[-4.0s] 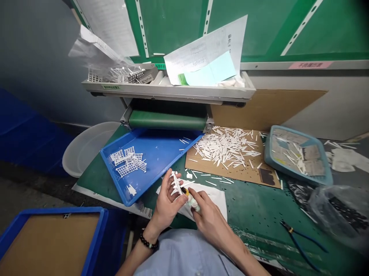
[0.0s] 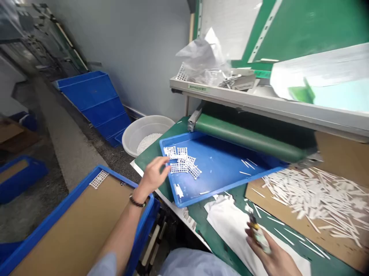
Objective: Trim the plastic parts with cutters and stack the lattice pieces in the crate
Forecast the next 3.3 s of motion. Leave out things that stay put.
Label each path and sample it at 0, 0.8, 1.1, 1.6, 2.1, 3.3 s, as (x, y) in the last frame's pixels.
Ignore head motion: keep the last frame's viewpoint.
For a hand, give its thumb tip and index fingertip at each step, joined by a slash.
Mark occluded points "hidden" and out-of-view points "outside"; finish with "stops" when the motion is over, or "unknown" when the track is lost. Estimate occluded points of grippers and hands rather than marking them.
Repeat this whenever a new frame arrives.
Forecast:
yellow-handled cutters with wrapped grip: hidden (288, 262) (258, 233) (263, 235) (266, 237) (259, 228)
white plastic lattice piece: (178, 167) (185, 165) (240, 206) (268, 222) (271, 219) (263, 210)
left hand: (163, 167)/(165, 158) (191, 171)/(185, 164) (250, 215)/(223, 176) (277, 240)/(245, 187) (279, 239)/(248, 186) (270, 222)/(244, 189)

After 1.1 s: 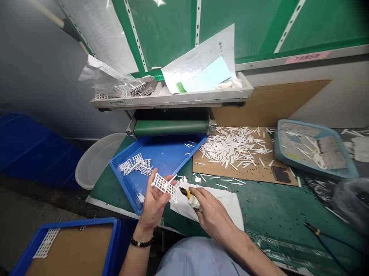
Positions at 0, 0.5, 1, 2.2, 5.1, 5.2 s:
yellow-handled cutters with wrapped grip: (191, 198) (193, 198) (195, 198) (203, 192) (218, 200) (211, 200)
white plastic lattice piece: (165, 187) (178, 189) (180, 185) (193, 178) hidden hidden
white plastic lattice piece: (146, 170) (146, 170) (146, 170) (146, 170) hidden (153, 178)
left hand: (168, 191)/(155, 170) (186, 198)/(167, 170) (189, 196)/(170, 168) (201, 184)/(186, 168) unknown
right hand: (202, 209)/(189, 189) (204, 209)/(191, 187) (206, 209)/(192, 186) (204, 199)/(202, 195) (223, 209)/(216, 187) (220, 211)/(211, 187)

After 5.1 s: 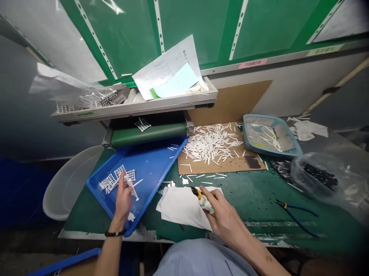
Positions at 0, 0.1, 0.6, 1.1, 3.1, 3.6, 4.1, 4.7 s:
yellow-handled cutters with wrapped grip: (203, 200) (197, 202) (179, 214) (181, 216) hidden hidden (201, 194) (218, 203)
white plastic lattice piece: hidden (137, 192) (151, 214) (158, 215) outside outside outside outside
right hand: (209, 209)/(200, 188) (206, 211)/(195, 189) (195, 225)/(177, 200) (196, 228)/(177, 202) unknown

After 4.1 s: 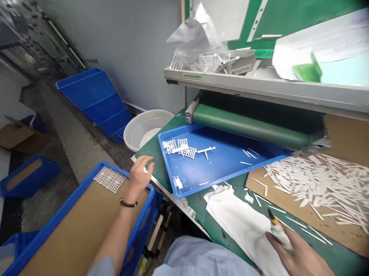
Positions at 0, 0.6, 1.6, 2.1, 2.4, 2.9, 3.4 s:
yellow-handled cutters with wrapped grip: (278, 230) (313, 267) (259, 226) (265, 230) (266, 230) (265, 228) (263, 219)
white plastic lattice piece: (171, 146) (172, 146) (234, 193) (251, 207) (249, 206) (250, 206) (249, 198)
left hand: (152, 166)/(154, 158) (180, 152)/(178, 153) (251, 210)/(242, 186) (273, 237)/(254, 196) (272, 235)/(251, 197) (272, 234)/(252, 196) (264, 217)/(251, 195)
right hand: (269, 234)/(272, 227) (303, 265)/(300, 255) (273, 247)/(265, 212) (275, 251)/(266, 216) (276, 250)/(266, 216) (273, 247)/(263, 222) (276, 237)/(271, 228)

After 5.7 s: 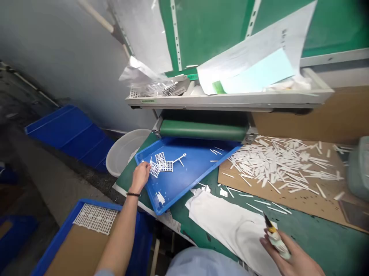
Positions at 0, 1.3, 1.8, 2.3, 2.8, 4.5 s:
yellow-handled cutters with wrapped grip: hidden (244, 214) (224, 227) (228, 225) (235, 216) (248, 228)
white plastic lattice piece: (154, 169) (208, 220) (206, 215) (212, 213) (221, 201) (115, 226)
left hand: (150, 166)/(151, 167) (210, 234)/(204, 201) (216, 231)/(204, 198) (222, 229)/(210, 198) (232, 213)/(223, 193) (145, 190)/(146, 183)

